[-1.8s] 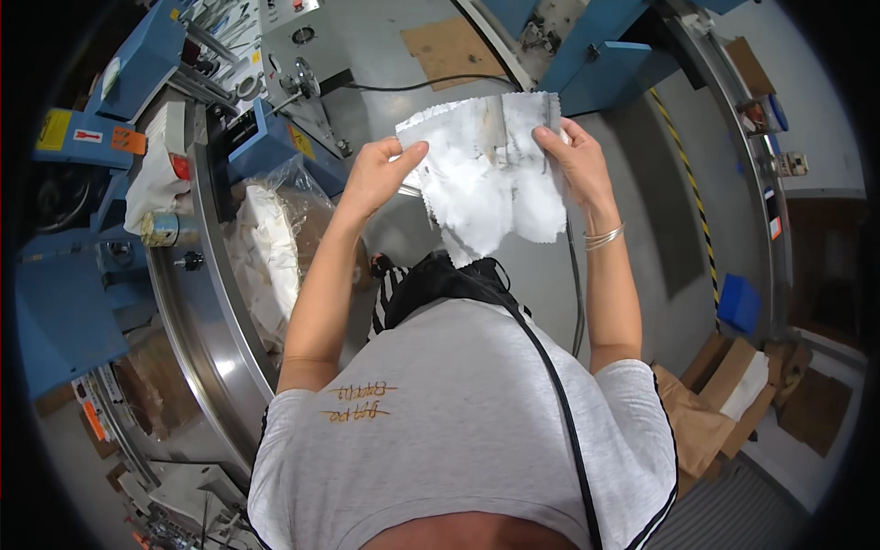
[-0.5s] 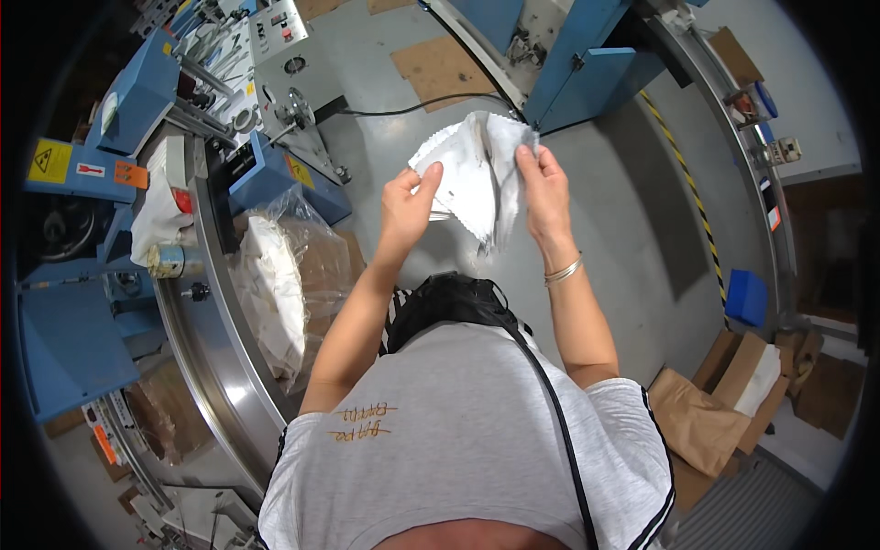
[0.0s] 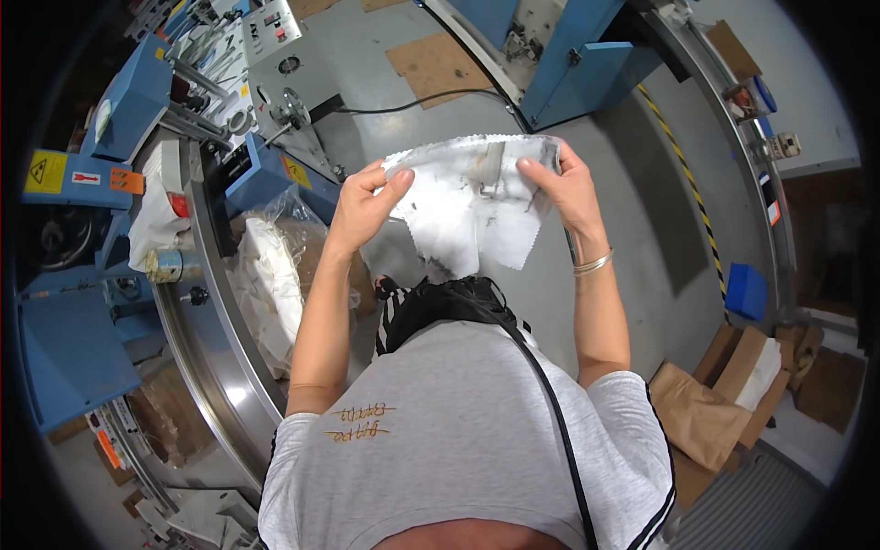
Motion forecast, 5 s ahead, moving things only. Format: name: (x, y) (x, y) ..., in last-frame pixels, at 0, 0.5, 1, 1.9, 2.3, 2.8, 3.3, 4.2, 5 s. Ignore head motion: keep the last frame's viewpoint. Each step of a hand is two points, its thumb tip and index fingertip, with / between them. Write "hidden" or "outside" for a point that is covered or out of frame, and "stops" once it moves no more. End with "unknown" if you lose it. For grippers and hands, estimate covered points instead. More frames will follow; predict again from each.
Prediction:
stained white cloth with zigzag edges: (472, 197) (464, 187) (460, 193) (446, 176) (438, 143) (452, 181) (435, 185) (460, 184) (454, 177)
left hand: (410, 177)/(408, 181) (452, 176)/(445, 188) (445, 157)/(428, 180) (402, 135)/(412, 142) (405, 154)/(414, 134) (407, 218)/(438, 218) (401, 205)/(414, 172) (422, 155)/(423, 138) (426, 158)/(419, 142)
right hand: (528, 155)/(530, 145) (480, 168)/(492, 161) (488, 128)/(454, 143) (476, 187)/(474, 179) (487, 168)/(482, 158) (494, 148)/(494, 132) (495, 197)/(483, 181) (485, 143)/(482, 157) (474, 151)/(480, 127)

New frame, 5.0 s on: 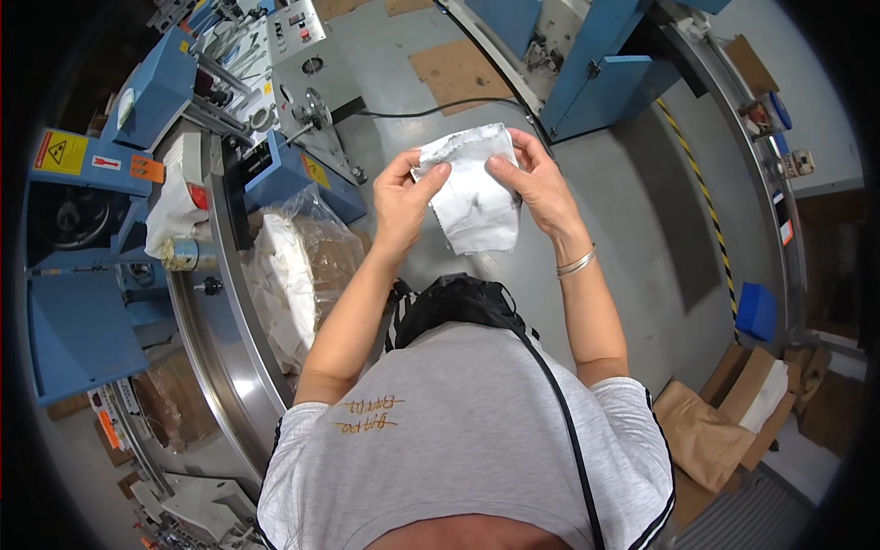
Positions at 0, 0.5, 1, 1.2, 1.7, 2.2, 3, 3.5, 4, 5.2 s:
stained white cloth with zigzag edges: (472, 186) (466, 180) (466, 187) (475, 184) (476, 183) (473, 205) (477, 219) (475, 222) (481, 245) (459, 193)
left hand: (444, 166)/(439, 150) (445, 166)/(440, 145) (445, 165)/(435, 145) (454, 177)/(442, 130) (472, 199)/(468, 148) (447, 179)/(458, 173) (461, 204)/(465, 179) (451, 212)/(459, 186) (455, 241)/(476, 210) (419, 199)/(442, 182)
right hand: (492, 160)/(498, 137) (488, 168)/(491, 137) (491, 150)/(487, 141) (489, 146)/(489, 142) (489, 149)/(487, 141) (485, 179)/(485, 176) (482, 189)/(478, 193) (508, 174)/(495, 184) (475, 210)/(482, 186) (467, 210)/(472, 186)

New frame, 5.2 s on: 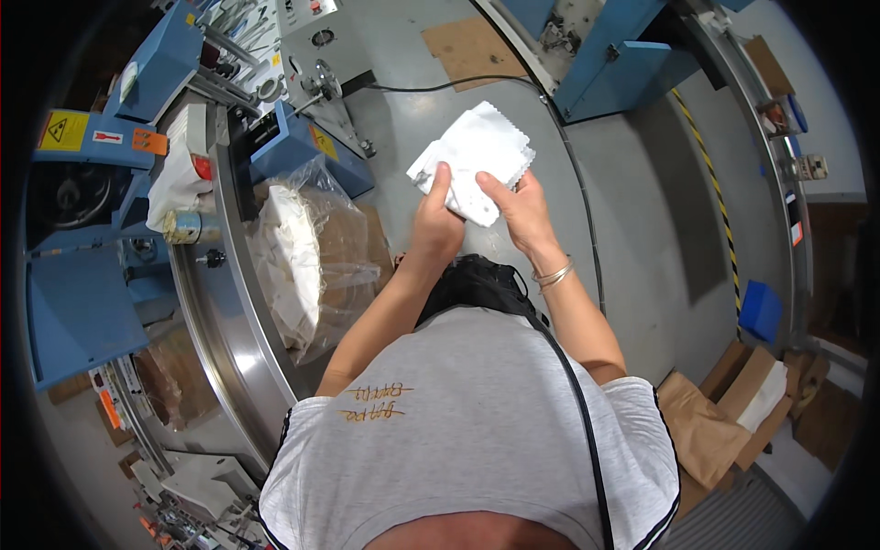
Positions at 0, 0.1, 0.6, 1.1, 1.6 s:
stained white cloth with zigzag edges: (474, 159) (479, 161) (472, 193) (428, 224) (345, 281)
left hand: (433, 164)/(456, 148) (431, 161)/(441, 147) (448, 203)/(437, 161) (410, 233)/(406, 208) (324, 287)/(317, 267)
right hand: (483, 177)/(487, 154) (487, 175)/(489, 156) (482, 172)/(484, 158) (434, 185)/(442, 146) (347, 290)/(339, 262)

